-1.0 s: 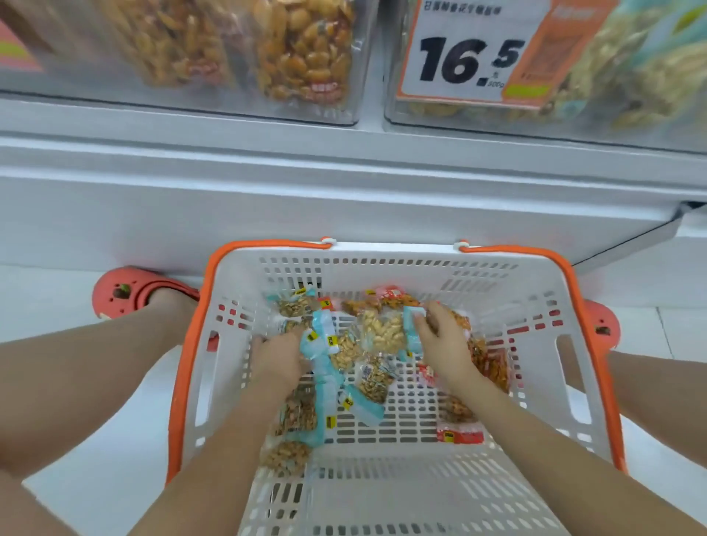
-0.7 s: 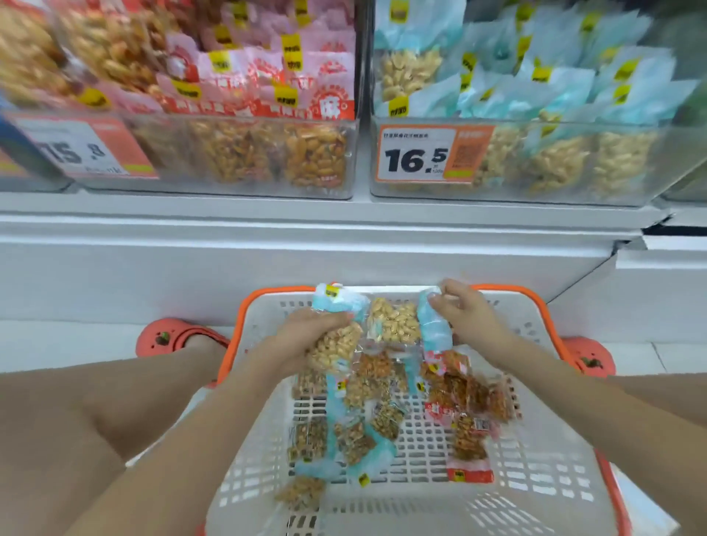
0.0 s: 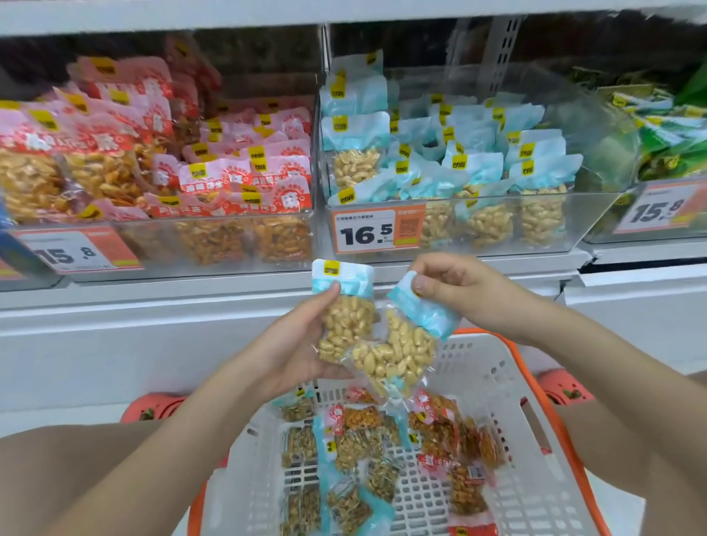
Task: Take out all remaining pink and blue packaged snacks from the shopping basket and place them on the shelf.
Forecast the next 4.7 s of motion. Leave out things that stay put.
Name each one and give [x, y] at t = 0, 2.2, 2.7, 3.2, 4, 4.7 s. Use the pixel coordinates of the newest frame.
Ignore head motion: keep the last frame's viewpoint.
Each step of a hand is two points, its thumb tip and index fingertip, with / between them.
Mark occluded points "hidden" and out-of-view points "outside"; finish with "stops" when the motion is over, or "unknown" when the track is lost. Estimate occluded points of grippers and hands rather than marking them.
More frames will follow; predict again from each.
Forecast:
blue peanut packet: [344, 312] [462, 63] [400, 68] [403, 63] [421, 55] [406, 48]
blue peanut packet: [407, 337] [465, 77] [405, 76] [408, 71] [411, 78] [410, 79]
left hand: [345, 285]/[375, 303] [384, 240]/[374, 230] [385, 250]/[371, 234] [384, 250]/[370, 233] [382, 254]/[370, 232] [374, 267]/[366, 249]
right hand: [404, 281]/[411, 295] [439, 67]/[455, 63] [403, 90]/[405, 74] [396, 87]/[429, 49] [406, 107]/[440, 68] [408, 104]/[442, 54]

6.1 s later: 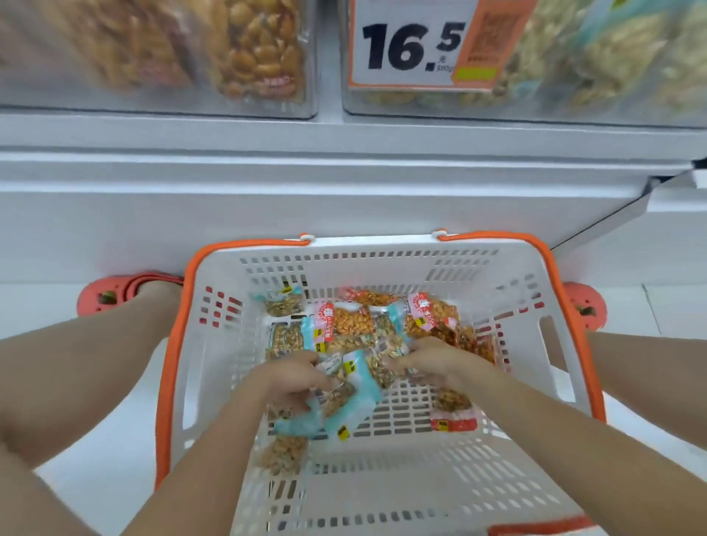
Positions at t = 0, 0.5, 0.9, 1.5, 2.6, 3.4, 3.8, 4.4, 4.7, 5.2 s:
blue peanut packet: [340, 404] [336, 226] [383, 167] [405, 147] [542, 171] [513, 159] [506, 136] outside outside outside
blue peanut packet: [373, 368] [504, 183] [474, 161] [465, 138] [527, 150] [519, 147] [515, 122] outside outside outside
left hand: [341, 381]/[328, 362] [324, 272]/[330, 211] [420, 223]/[395, 177] [493, 191]/[467, 147] [494, 217]/[482, 112] [521, 208]/[487, 96] [482, 182]/[452, 67] [409, 100]/[414, 47] [407, 108]/[416, 52] [393, 125]/[397, 73]
right hand: [379, 365]/[395, 348] [529, 239]/[494, 208] [495, 209]/[468, 182] [460, 209]/[452, 174] [481, 180]/[501, 116] [512, 165]/[501, 115] [485, 171]/[496, 88] outside outside outside

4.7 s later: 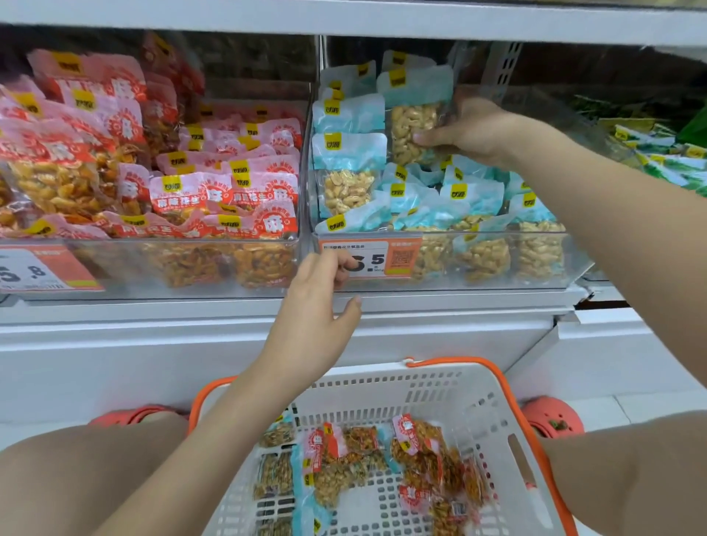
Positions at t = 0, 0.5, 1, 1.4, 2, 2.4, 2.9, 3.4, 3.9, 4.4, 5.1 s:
pink spicy peanut packet: [361, 439] [361, 439] [361, 439] [361, 439] [335, 445] [333, 409] [328, 371] [361, 352] [316, 316] [235, 100] [222, 78]
pink spicy peanut packet: [326, 445] [326, 445] [326, 445] [326, 445] [360, 419] [371, 388] [366, 370] [365, 350] [307, 318] [224, 98] [214, 75]
left hand: [359, 293]/[360, 266] [351, 302]/[351, 276] [329, 384]/[334, 361] [303, 477]/[291, 449] [304, 471]/[322, 440] [322, 401]/[337, 399] [298, 323]/[312, 314] [394, 367]/[368, 319] [304, 314]/[301, 278] [196, 240]/[183, 258] [217, 233]/[166, 259]
right hand: [406, 143]/[419, 114] [414, 135]/[442, 100] [408, 384]/[414, 367] [369, 460]/[360, 422] [366, 434]/[371, 417] [387, 386]/[383, 396] [383, 369]/[358, 359] [376, 358]/[387, 336] [303, 357]/[315, 291] [174, 96]/[239, 85] [228, 90]/[234, 65]

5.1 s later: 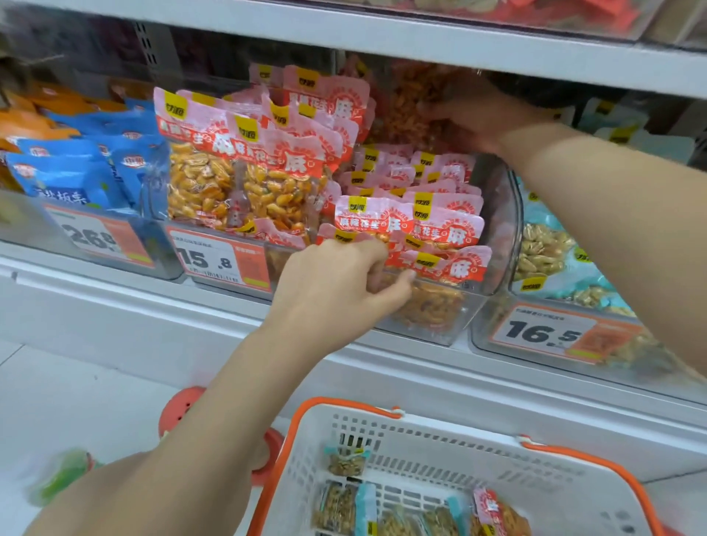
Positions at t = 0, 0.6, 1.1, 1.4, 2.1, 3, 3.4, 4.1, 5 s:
left hand: [412, 270]/[361, 287] [415, 267]/[371, 291] [416, 263]/[374, 290] [417, 265]/[372, 292] [416, 263]/[373, 292] [422, 303]/[387, 319] [419, 487]/[409, 488] outside/[356, 526] outside
right hand: [415, 119]/[421, 95] [391, 125]/[420, 87] [410, 118]/[427, 95] [395, 124]/[438, 80] [399, 130]/[428, 89] [426, 135]/[455, 92] [562, 421]/[574, 417] outside/[443, 505] [464, 515]/[466, 519]

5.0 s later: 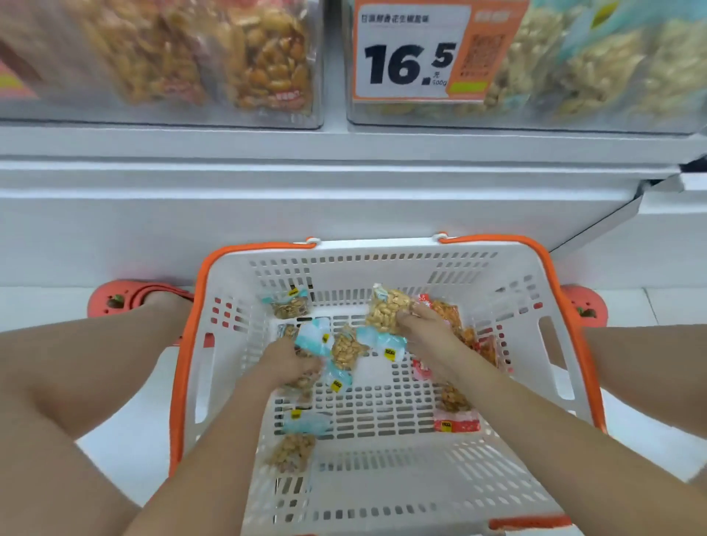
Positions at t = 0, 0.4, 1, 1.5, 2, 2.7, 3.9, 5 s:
blue peanut packet: [306, 356] [310, 241] [378, 108] [397, 82] [473, 137] [440, 136] hidden outside
blue peanut packet: [388, 320] [425, 203] [419, 140] [454, 120] [373, 161] [388, 160] outside outside
left hand: [326, 360]/[314, 358] [333, 276]/[345, 241] [388, 177]/[397, 125] [329, 70]/[416, 126] [362, 114]/[369, 103] [363, 101]/[368, 88] [302, 52]/[253, 35] [359, 80]/[312, 39]
right hand: [395, 315]/[394, 317] [443, 212]/[439, 172] [447, 130]/[432, 125] [492, 133]/[536, 147] [455, 130]/[423, 135] [370, 192]/[390, 137] outside outside

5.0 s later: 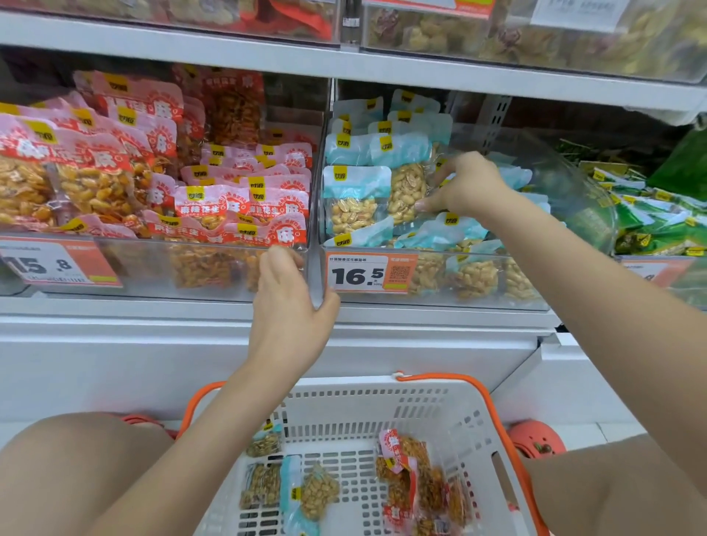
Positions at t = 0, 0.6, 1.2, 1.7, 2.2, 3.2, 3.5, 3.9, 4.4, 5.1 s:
blue peanut packet: [404, 177] [409, 185] [409, 194] [409, 194] [409, 194] [409, 194] [409, 194] [409, 194] [409, 194] hidden
pink spicy peanut packet: [402, 450] [402, 450] [402, 450] [402, 450] [385, 448] [311, 454] [323, 446] [313, 408] [284, 198] [232, 117]
pink spicy peanut packet: [404, 486] [404, 486] [404, 486] [404, 486] [408, 475] [383, 442] [331, 452] [315, 416] [277, 202] [228, 119]
left hand: [328, 282]/[302, 266] [329, 285]/[301, 267] [327, 361]/[319, 345] [312, 498]/[313, 483] [390, 503]/[371, 437] [317, 463]/[314, 445] [330, 422]/[339, 425] [340, 434]/[325, 392] [218, 240]/[221, 254] [233, 254]/[213, 261]
right hand: [411, 201]/[432, 184] [409, 206]/[441, 192] [434, 303]/[436, 300] [391, 503]/[425, 473] [423, 478]/[422, 485] [381, 427]/[377, 419] [332, 417]/[327, 447] [319, 412]/[354, 364] [259, 220]/[279, 194] [197, 107]/[254, 102]

